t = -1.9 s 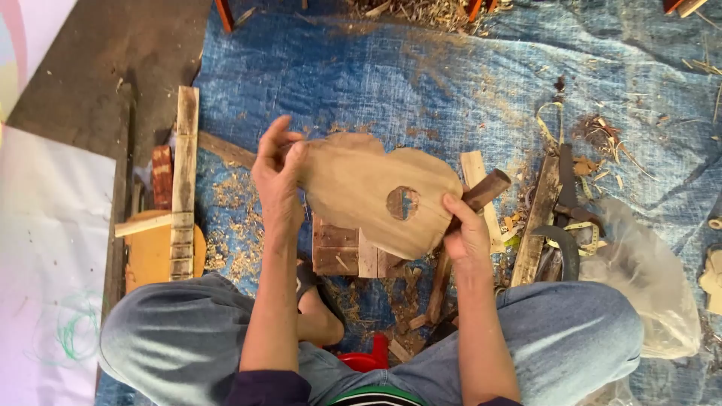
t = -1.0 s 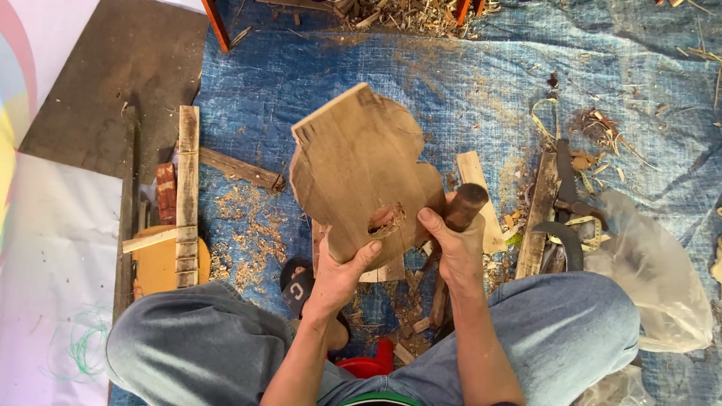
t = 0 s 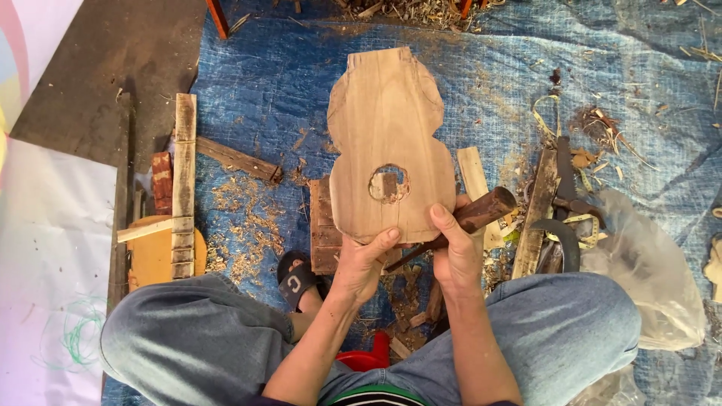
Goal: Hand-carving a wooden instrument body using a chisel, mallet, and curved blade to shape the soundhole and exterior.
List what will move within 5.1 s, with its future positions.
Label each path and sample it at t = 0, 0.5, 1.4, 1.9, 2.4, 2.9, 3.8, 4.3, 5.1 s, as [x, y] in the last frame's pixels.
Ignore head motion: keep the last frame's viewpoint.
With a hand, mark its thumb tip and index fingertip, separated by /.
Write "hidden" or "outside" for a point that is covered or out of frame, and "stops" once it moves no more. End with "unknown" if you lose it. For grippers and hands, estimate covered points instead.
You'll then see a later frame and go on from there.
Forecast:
carved wooden instrument body with round hole: [389, 149] [384, 153] [352, 152] [361, 159] [344, 156] [345, 157] [349, 158] [349, 162] [335, 185]
chisel with dark wooden handle: [453, 228] [446, 226] [417, 226] [425, 225] [414, 225] [406, 227] [406, 228] [409, 229] [425, 226]
left hand: [402, 232]/[387, 206] [408, 236]/[383, 208] [391, 221]/[362, 201] [333, 192]/[338, 185] [328, 195]/[326, 189] [330, 197]/[328, 192] [333, 194]/[329, 187] [329, 199]/[325, 188] [337, 197]/[330, 187]
right hand: [436, 212]/[450, 208] [431, 208]/[449, 205] [396, 218]/[410, 203] [410, 212]/[420, 196] [397, 211]/[408, 197] [392, 210]/[405, 201] [397, 208]/[409, 198] [400, 213]/[411, 199] [419, 198]/[425, 192]

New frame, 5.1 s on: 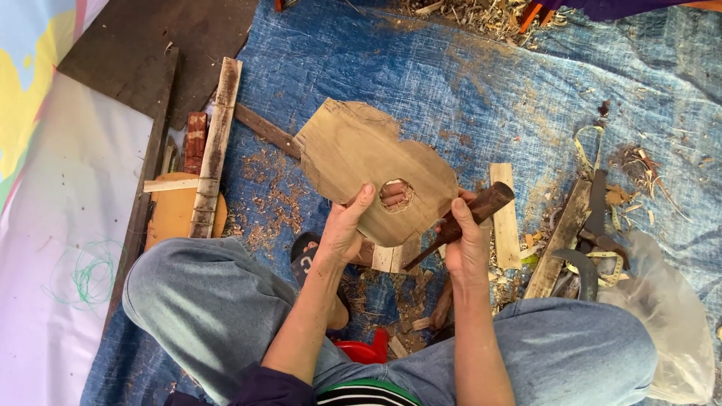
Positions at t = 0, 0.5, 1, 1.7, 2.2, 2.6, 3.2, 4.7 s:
carved wooden instrument body with round hole: [376, 171] [383, 178] [382, 176] [362, 206] [378, 204] stops
chisel with dark wooden handle: [456, 228] [455, 228] [444, 230] [437, 224] [439, 233] [431, 226] stops
left hand: [378, 183]/[371, 172] [380, 189]/[379, 178] [387, 186]/[379, 172] [363, 207]/[368, 206] [391, 249]/[387, 259] [343, 207]/[330, 203] [343, 206]/[333, 199] [336, 207]/[333, 209]
right hand: [456, 199]/[462, 194] [451, 203]/[464, 201] [434, 199]/[441, 203] [426, 205]/[428, 199] [425, 218]/[428, 201] [423, 211]/[426, 192] [411, 211]/[412, 192] [426, 216]/[437, 200]

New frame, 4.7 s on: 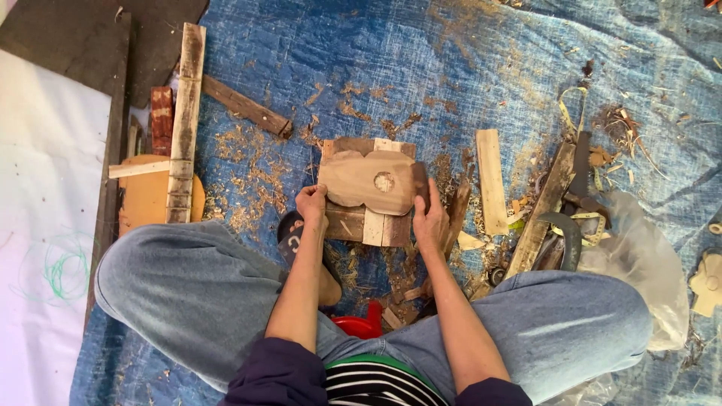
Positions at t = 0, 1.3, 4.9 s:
chisel with dark wooden handle: [423, 203] [421, 204] [338, 169]
left hand: [325, 186]/[321, 187] [321, 187]/[317, 182] [335, 140]/[330, 146]
right hand: [421, 194]/[432, 176] [403, 197]/[414, 200] outside

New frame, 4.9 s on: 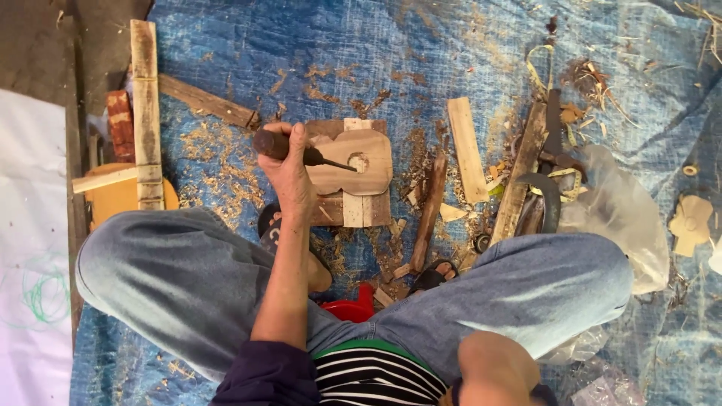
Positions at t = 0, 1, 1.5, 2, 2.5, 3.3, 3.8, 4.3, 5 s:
chisel with dark wooden handle: [302, 155] [302, 162] [337, 153] [351, 140] [353, 140] [377, 123] [370, 123] [364, 124] [334, 145]
left hand: [294, 124]/[290, 131] [297, 132]/[299, 139] [357, 130]/[350, 135] [376, 125]/[371, 129] [378, 126]/[373, 130] [402, 115]/[398, 115] [391, 114]/[390, 112] [389, 116]/[386, 114] [352, 125]/[352, 127]
right hand: [447, 373]/[440, 386] [542, 143]/[586, 151] [413, 186]/[421, 181] [382, 185]/[392, 173] [382, 189]/[391, 177] [415, 217]/[438, 211] stops

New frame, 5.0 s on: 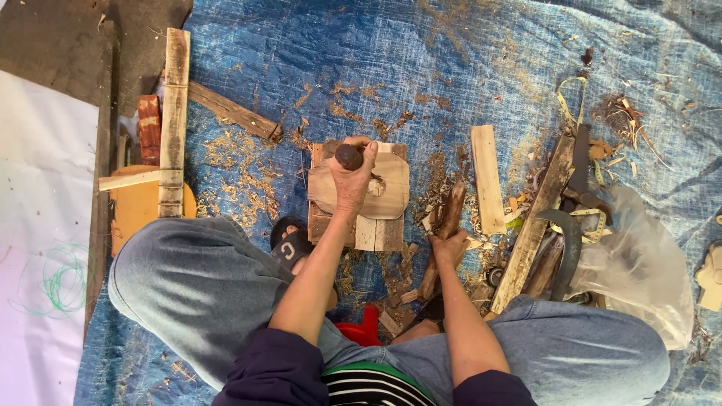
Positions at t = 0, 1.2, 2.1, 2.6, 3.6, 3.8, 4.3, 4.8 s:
chisel with dark wooden handle: [354, 162] [384, 154] [406, 157] [445, 197] [443, 192] [442, 189] [441, 184] [441, 182]
wooden club mallet: [443, 239] [448, 216] [444, 170] [540, 170] [536, 168] [534, 169] [534, 171] [529, 172]
left hand: [375, 143]/[374, 145] [408, 146]/[399, 153] [434, 151]/[430, 153] [463, 197]/[461, 194] [465, 189]/[463, 190] [462, 185]/[461, 185] [460, 183]/[458, 179] [459, 182]/[455, 177]
right hand: [432, 236]/[457, 232] [433, 213]/[446, 205] [425, 188]/[451, 145] [501, 181]/[540, 164] [498, 183]/[536, 163] [498, 183]/[535, 162] [497, 184]/[535, 163] [494, 186]/[530, 166]

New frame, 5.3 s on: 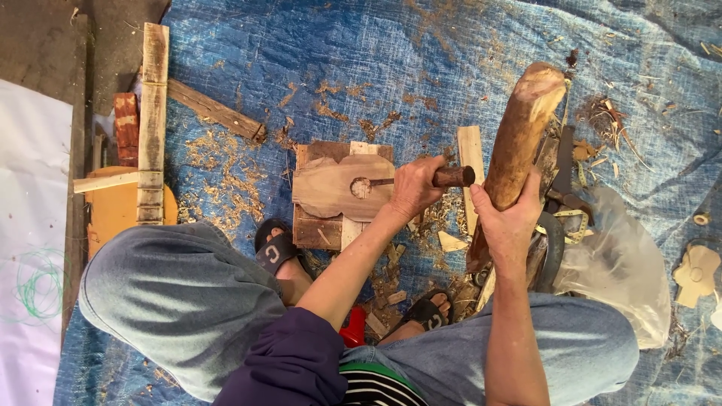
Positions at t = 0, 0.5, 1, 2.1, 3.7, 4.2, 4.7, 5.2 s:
chisel with dark wooden handle: [426, 178] [425, 176] [424, 174] [417, 174] [399, 161] [340, 172] [290, 192] [288, 199]
wooden club mallet: [511, 168] [509, 167] [509, 167] [490, 186] [518, 155] [447, 219] [435, 218] [435, 218]
left hand: [441, 179]/[440, 174] [440, 176]/[440, 170] [442, 173]/[440, 169] [438, 173]/[432, 170] [423, 157]/[415, 158] [362, 159]/[354, 170] [266, 171]/[272, 184] [288, 175]/[285, 172]
right hand: [478, 182]/[512, 162] [476, 182]/[512, 160] [475, 182]/[510, 161] [490, 202]/[527, 179] [490, 189]/[484, 186] [434, 215]/[457, 201] [390, 187]/[398, 178] [396, 179]/[399, 182]

